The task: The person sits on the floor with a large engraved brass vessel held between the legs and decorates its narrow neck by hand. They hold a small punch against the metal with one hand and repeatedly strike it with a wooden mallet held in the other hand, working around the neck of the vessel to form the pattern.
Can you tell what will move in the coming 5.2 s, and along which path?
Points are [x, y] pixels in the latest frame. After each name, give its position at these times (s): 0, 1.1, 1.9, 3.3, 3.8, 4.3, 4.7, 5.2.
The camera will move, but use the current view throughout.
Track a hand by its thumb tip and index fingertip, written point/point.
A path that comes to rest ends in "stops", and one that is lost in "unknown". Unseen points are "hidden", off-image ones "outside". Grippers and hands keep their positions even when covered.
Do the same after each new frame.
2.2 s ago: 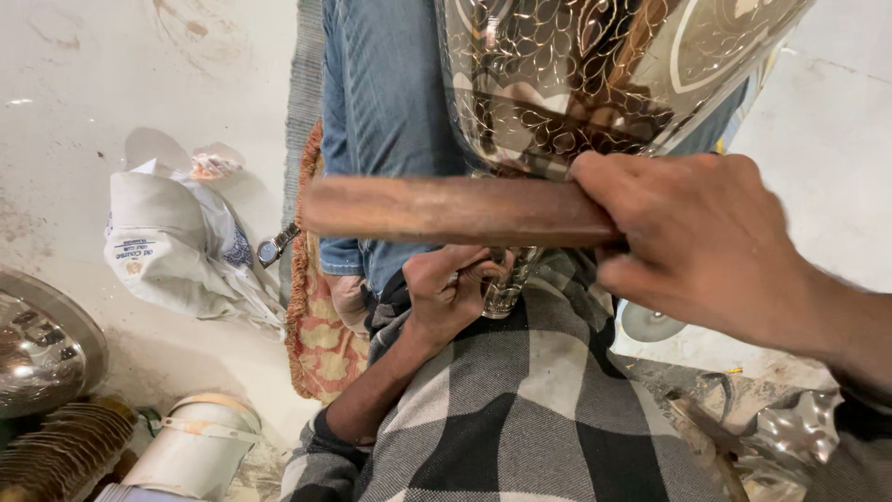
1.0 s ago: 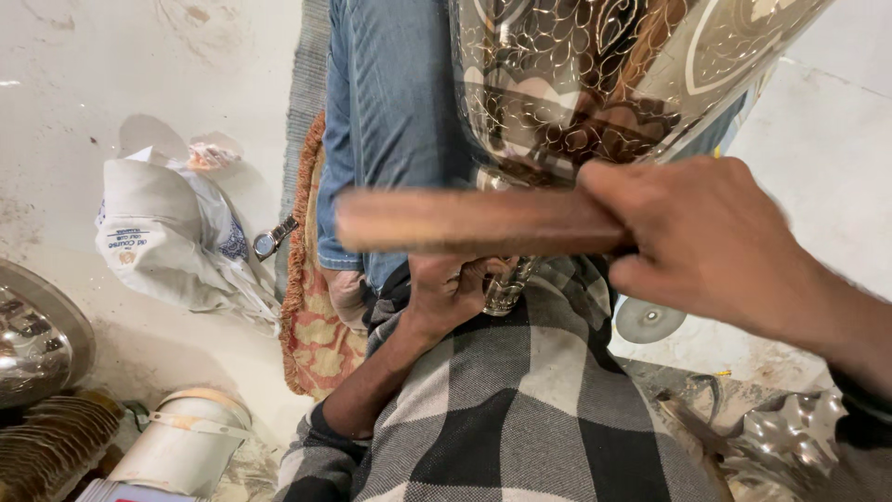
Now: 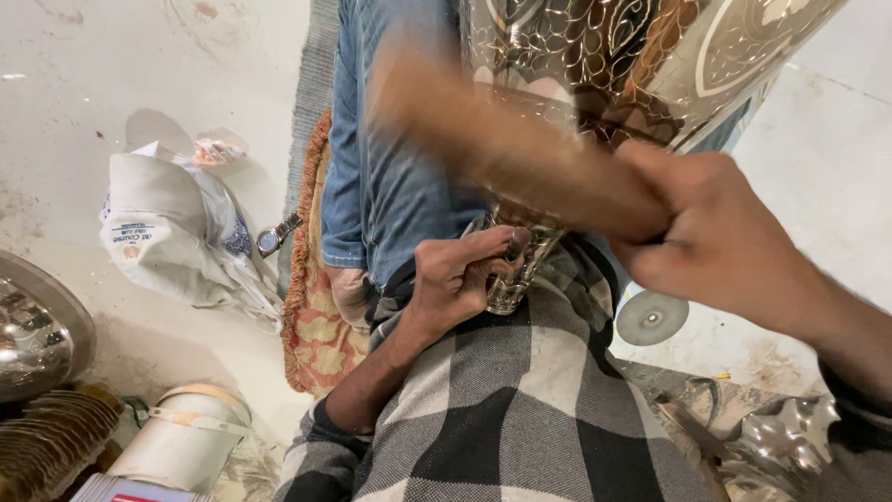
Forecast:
wooden mallet stick: [530, 156] [570, 139] [541, 181] [584, 167] [551, 203] [576, 186] [628, 132] [570, 204]
small metal punch: [517, 241] [522, 243] [516, 238] [532, 245] [533, 243] [535, 241] [541, 242] hidden
large engraved brass vessel: [606, 72] [611, 74] [607, 76] [620, 69] [616, 72] [624, 73] [629, 71] [629, 68]
left hand: [490, 250]/[510, 239] [478, 262]/[506, 236] [487, 255]/[505, 226] [497, 256]/[521, 237] [497, 248]/[520, 226] [509, 249]/[529, 232] [505, 253]/[530, 232] [518, 254]/[527, 238]
right hand: [629, 255]/[621, 228] [625, 260]/[617, 224] [604, 263]/[595, 217] [609, 249]/[617, 219] [634, 267]/[629, 230] [647, 281]/[634, 214] [653, 270]/[649, 225] [669, 275]/[665, 239]

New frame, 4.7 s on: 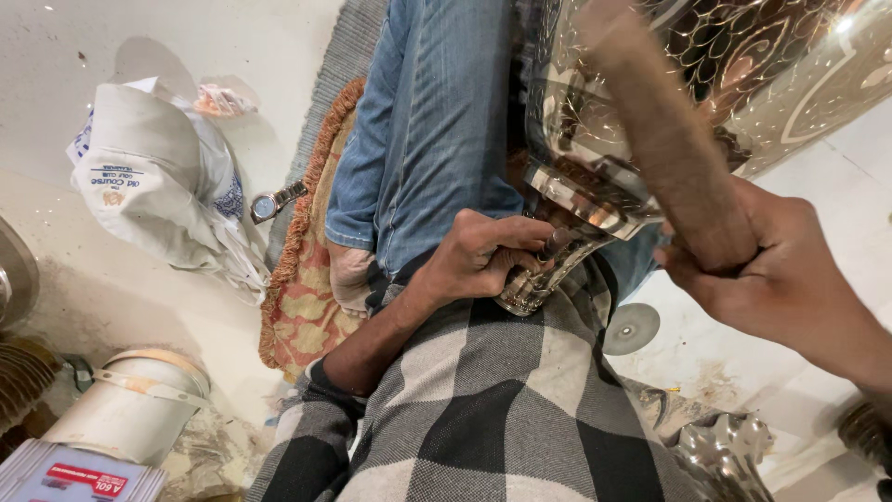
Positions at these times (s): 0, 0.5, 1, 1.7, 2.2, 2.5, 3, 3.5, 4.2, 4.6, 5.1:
wooden mallet stick: [669, 146] [591, 208] [596, 217] [590, 220] [590, 219] [612, 207] [751, 139] [625, 198] [652, 150] [655, 164] [826, 151]
small metal punch: [556, 241] hidden hidden [545, 252] [546, 252] [551, 240] [561, 219] [561, 225] [576, 223] stops
large engraved brass vessel: [676, 86] [675, 84] [673, 81] [673, 78] [675, 79] [673, 73] [666, 78] [688, 71] [696, 57] [693, 56] [671, 71]
left hand: [516, 247]/[549, 230] [527, 250]/[542, 235] [524, 251]/[554, 229] [526, 243]/[551, 229] [518, 251]/[554, 231] [521, 223]/[547, 204] [525, 239]/[554, 210] [531, 241]/[560, 221] [525, 234]/[561, 216] [530, 233]/[563, 221] [515, 237]/[559, 215]
right hand: [670, 283]/[672, 239] [678, 290]/[679, 254] [677, 278]/[682, 235] [663, 282]/[672, 244] [665, 283]/[668, 247] [668, 285]/[678, 246] [660, 292]/[683, 261] [721, 299]/[728, 255] [714, 278]/[720, 239] [697, 279]/[711, 240] [711, 285]/[726, 250]

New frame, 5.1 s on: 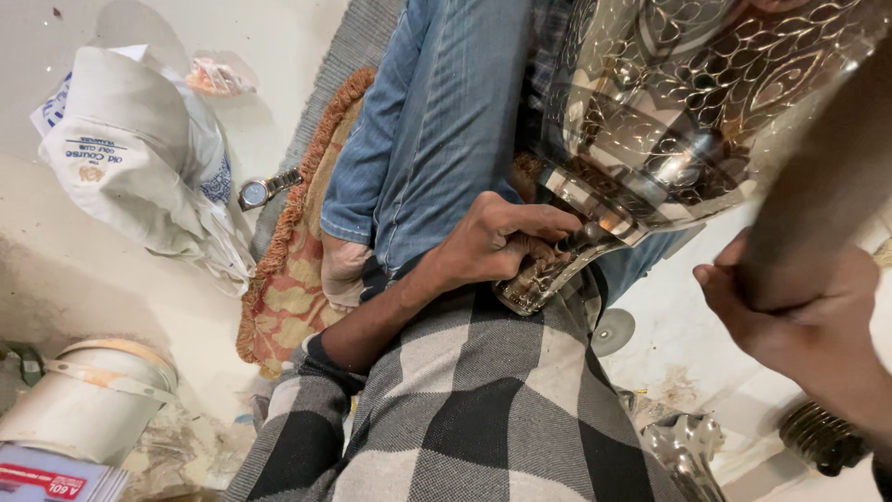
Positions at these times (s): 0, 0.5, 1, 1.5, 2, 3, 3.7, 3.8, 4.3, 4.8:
wooden mallet stick: [825, 181] [804, 139] [613, 208] [625, 191] [640, 186] [704, 186] [576, 196] [553, 214] [562, 217] [579, 180]
small metal punch: [585, 231] [578, 223] [578, 227] [578, 231] [580, 230] [519, 204] [492, 228] [493, 229] [497, 230] [501, 231]
large engraved brass vessel: [690, 95] [683, 87] [700, 82] [708, 72] [710, 72] [632, 116] [621, 112] [613, 112] [619, 112] [635, 100]
left hand: [524, 241]/[572, 223] [537, 241]/[574, 217] [532, 238]/[568, 221] [529, 236]/[566, 221] [522, 234]/[569, 220] [510, 233]/[526, 191] [482, 235]/[501, 218] [470, 236]/[496, 224] [475, 236]/[497, 229] [489, 233]/[509, 217]
right hand: [713, 296]/[728, 265] [703, 278]/[719, 257] [695, 289]/[706, 247] [693, 282]/[701, 247] [694, 278]/[716, 247] [600, 271]/[613, 261] [659, 268]/[666, 203] [675, 292]/[675, 258] [697, 301]/[706, 265] [690, 292]/[697, 248]

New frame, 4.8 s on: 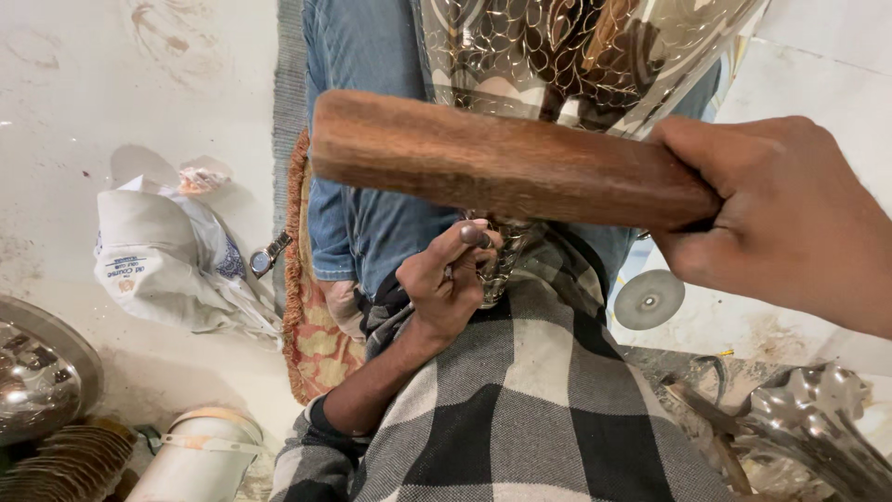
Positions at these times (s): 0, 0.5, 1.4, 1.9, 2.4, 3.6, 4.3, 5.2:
wooden mallet stick: [527, 165] [523, 183] [548, 206] [520, 190] [541, 190] [706, 102] [588, 186] [620, 145]
small metal punch: [474, 236] [480, 236] [488, 239] [492, 241] [481, 230] [542, 222] hidden [538, 207]
left hand: [466, 241]/[474, 221] [470, 242]/[476, 224] [488, 242]/[487, 225] [483, 241]/[492, 239] [474, 230]/[480, 208] [491, 233]/[525, 206] [498, 236]/[525, 217] [494, 218]/[524, 192]
right hand: [679, 242]/[672, 194] [670, 231]/[674, 202] [695, 244]/[695, 209] [642, 243]/[647, 207] [647, 223]/[654, 204] [608, 218]/[615, 201] [655, 255]/[656, 220] [602, 240]/[619, 223]

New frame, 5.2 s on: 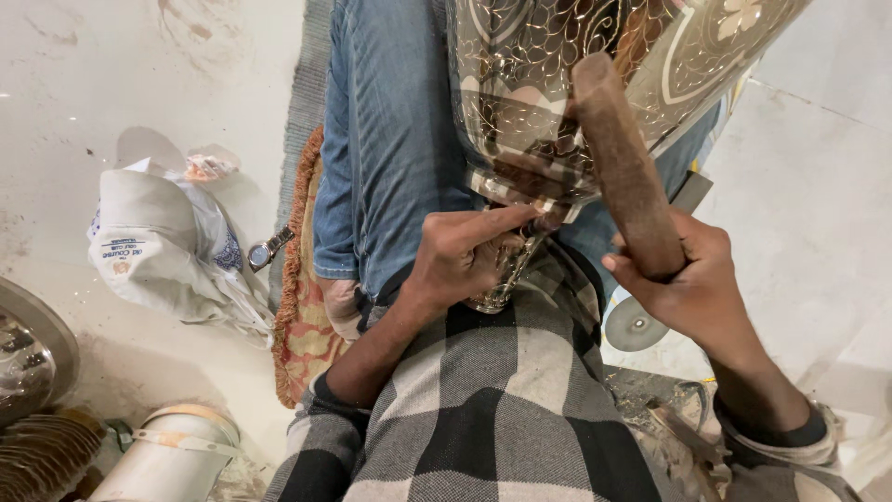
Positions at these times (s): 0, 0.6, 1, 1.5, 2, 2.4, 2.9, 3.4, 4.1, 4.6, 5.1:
wooden mallet stick: [627, 170] [562, 196] [642, 163] [615, 151] [576, 204] [681, 173] [643, 172] [623, 175] [646, 212] [656, 228] [528, 234]
small metal punch: [545, 223] [527, 230] [548, 219] [551, 221] [551, 218] [551, 215] [553, 213] [551, 213] [547, 222] [465, 212] [458, 255]
large engraved brass vessel: [578, 81] [583, 73] [583, 70] [588, 73] [589, 67] [591, 64] [593, 56] [593, 50] [583, 65] [536, 99] [468, 116]
left hand: [501, 230]/[534, 207] [495, 232]/[530, 208] [495, 237]/[528, 209] [494, 226]/[543, 202] [490, 229]/[540, 195] [493, 226]/[529, 211] [496, 227]/[542, 197] [496, 224]/[537, 206] [488, 226]/[534, 204] [480, 242]/[479, 199] [441, 255]/[456, 239]
right hand: [604, 259]/[621, 245] [665, 262]/[667, 221] [651, 225]/[665, 194] [607, 235]/[635, 218] [675, 244]/[682, 227] [643, 221]/[659, 194] [658, 223]/[663, 200] [684, 231]/[688, 206] [706, 261]/[720, 241] [546, 274]/[558, 265] [542, 281]/[565, 262]

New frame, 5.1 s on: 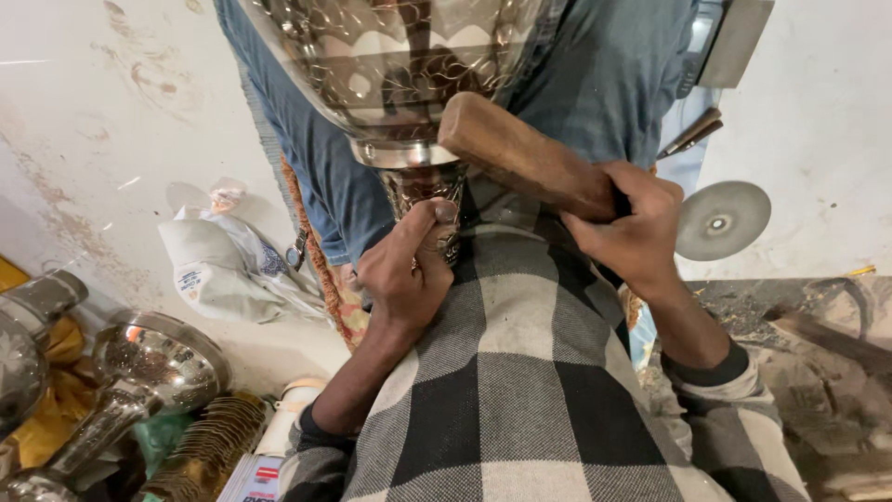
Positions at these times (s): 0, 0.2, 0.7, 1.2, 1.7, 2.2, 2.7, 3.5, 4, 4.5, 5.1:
wooden mallet stick: [537, 160] [518, 175] [548, 188] [569, 178] [573, 175] [549, 192] [553, 179] [541, 158] [546, 148] [566, 152] [519, 145]
small metal punch: [443, 213] [452, 219] [447, 219] [446, 217] [446, 213] [440, 217] [433, 221] [432, 215] [424, 210] [410, 223] hidden
large engraved brass vessel: [397, 63] [384, 71] [374, 78] [372, 79] [377, 74] [374, 75] [373, 71] [366, 72] [364, 63] [356, 73] [354, 60]
left hand: [429, 217]/[431, 199] [418, 229]/[431, 199] [408, 231]/[429, 205] [408, 241]/[425, 202] [410, 242]/[428, 198] [405, 240]/[425, 199] [403, 235]/[420, 196] [396, 236]/[415, 203] [396, 240]/[407, 194] [391, 221]/[392, 202] [397, 213]/[399, 200]
right hand: [568, 208]/[589, 179] [577, 219]/[587, 173] [603, 234]/[608, 197] [646, 218]/[649, 179] [636, 216]/[643, 183] [644, 210]/[640, 177] [643, 203]/[636, 170] [633, 188]/[634, 154] [614, 186]/[624, 162] [623, 177]/[631, 152] [602, 183]/[604, 142]

